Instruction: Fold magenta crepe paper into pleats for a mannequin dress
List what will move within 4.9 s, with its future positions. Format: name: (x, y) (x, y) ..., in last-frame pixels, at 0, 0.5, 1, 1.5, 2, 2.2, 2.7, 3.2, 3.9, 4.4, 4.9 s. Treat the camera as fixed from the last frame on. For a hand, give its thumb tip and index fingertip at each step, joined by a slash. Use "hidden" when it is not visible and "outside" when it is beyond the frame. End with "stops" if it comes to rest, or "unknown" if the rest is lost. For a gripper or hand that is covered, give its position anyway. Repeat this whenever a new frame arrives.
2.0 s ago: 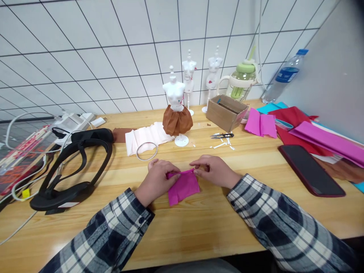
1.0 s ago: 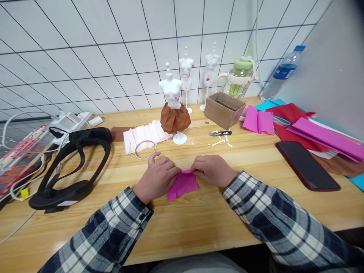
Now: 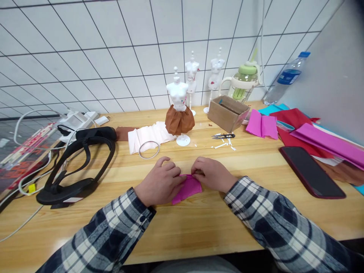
small magenta crepe paper piece: (187, 188) (189, 149) (185, 166) (186, 166) (186, 167) (186, 168) (187, 168) (187, 167) (189, 167) (190, 167) (186, 184)
left hand: (183, 183)/(186, 179) (168, 165)/(172, 161) (186, 183)/(186, 164) (185, 176)/(183, 175) (184, 175)/(182, 177) (182, 176)/(183, 175) (180, 173)/(181, 175) (179, 170)/(177, 170) (183, 172)/(186, 173) (181, 170)/(182, 171) (182, 176)/(182, 180)
right hand: (196, 175)/(193, 175) (206, 154)/(205, 153) (199, 174)/(196, 176) (195, 174)/(194, 174) (196, 173)/(195, 174) (197, 173)/(195, 173) (199, 171)/(195, 170) (199, 170)/(198, 171) (197, 173)/(195, 171) (196, 171)/(193, 167) (193, 173)/(195, 176)

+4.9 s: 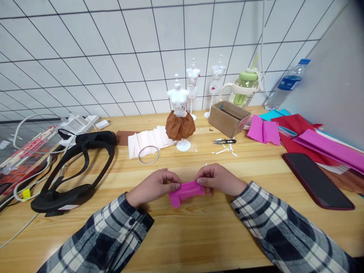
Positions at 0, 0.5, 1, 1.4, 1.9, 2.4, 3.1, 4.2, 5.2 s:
small magenta crepe paper piece: (187, 192) (185, 186) (186, 187) (188, 187) (189, 184) (190, 186) (186, 180) (183, 177) (183, 177)
thin white tape roll: (149, 155) (149, 155) (149, 155) (149, 155) (149, 155) (149, 155) (149, 155) (154, 149) (178, 171)
left hand: (182, 183)/(183, 187) (181, 181)/(182, 181) (183, 181)/(184, 180) (178, 182)/(182, 182) (179, 181)/(183, 181) (177, 186)/(184, 187) (174, 177)/(182, 176) (155, 161)/(156, 161) (185, 187)/(193, 180)
right hand: (194, 180)/(196, 183) (196, 178)/(191, 170) (196, 179)/(191, 177) (198, 179)/(193, 176) (202, 176)/(198, 175) (206, 178)/(202, 183) (204, 182)/(192, 183) (206, 166)/(198, 161) (189, 182)/(189, 176)

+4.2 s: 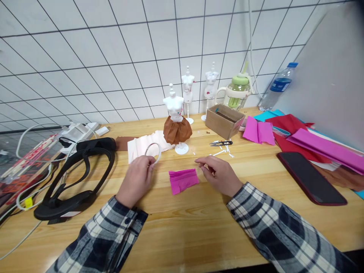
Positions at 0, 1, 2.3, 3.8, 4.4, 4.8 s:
thin white tape roll: (153, 154) (176, 175) (170, 173) (149, 161) stops
short white tape strip: hidden hidden (190, 190) hidden (187, 177) (183, 182)
left hand: (155, 165)/(156, 165) (184, 190)/(191, 182) (164, 176)/(169, 182) (182, 192)/(192, 175) (187, 195)/(193, 179) (183, 184)/(186, 183)
right hand: (203, 169)/(196, 164) (187, 184)/(187, 179) (195, 189)/(193, 193) (191, 181)/(186, 176) (193, 180)/(190, 181) (186, 184)/(182, 186)

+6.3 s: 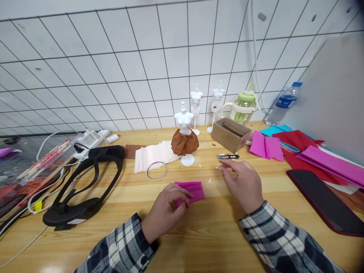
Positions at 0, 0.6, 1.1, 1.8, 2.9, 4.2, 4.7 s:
small magenta crepe paper piece: (192, 190) (189, 187) (188, 186) (193, 190) (185, 205) (177, 208) (184, 208)
left hand: (185, 201)/(191, 207) (187, 199)/(193, 200) (189, 201)/(195, 202) (186, 196)/(192, 191) (188, 197)/(191, 200) (189, 193)/(191, 196) (192, 199)/(193, 199)
right hand: (224, 168)/(220, 165) (196, 194)/(193, 190) (193, 200)/(192, 201) (202, 185)/(202, 160) (196, 196)/(195, 188) (200, 200)/(187, 196) (194, 199)/(191, 196)

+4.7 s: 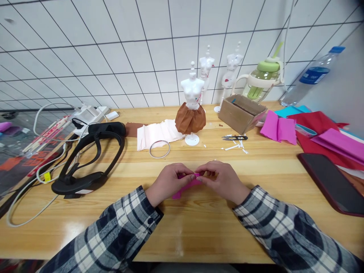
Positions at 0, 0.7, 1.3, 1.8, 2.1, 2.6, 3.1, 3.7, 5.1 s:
small magenta crepe paper piece: (188, 184) (190, 182) (190, 178) (193, 179) (193, 179) (193, 180) (193, 181) (194, 180) (195, 172)
left hand: (195, 176)/(196, 177) (186, 175)/(187, 173) (182, 174)/(182, 175) (183, 177)/(185, 175) (182, 176)/(185, 174) (182, 175)/(187, 174) (183, 177)/(192, 178) (185, 183)/(193, 176) (190, 175)/(189, 176)
right hand: (197, 177)/(195, 174) (203, 172)/(200, 173) (204, 171)/(200, 169) (205, 173)/(199, 169) (207, 175)/(199, 168) (208, 174)/(203, 174) (210, 175)/(204, 179) (203, 177)/(201, 176) (204, 173)/(201, 174)

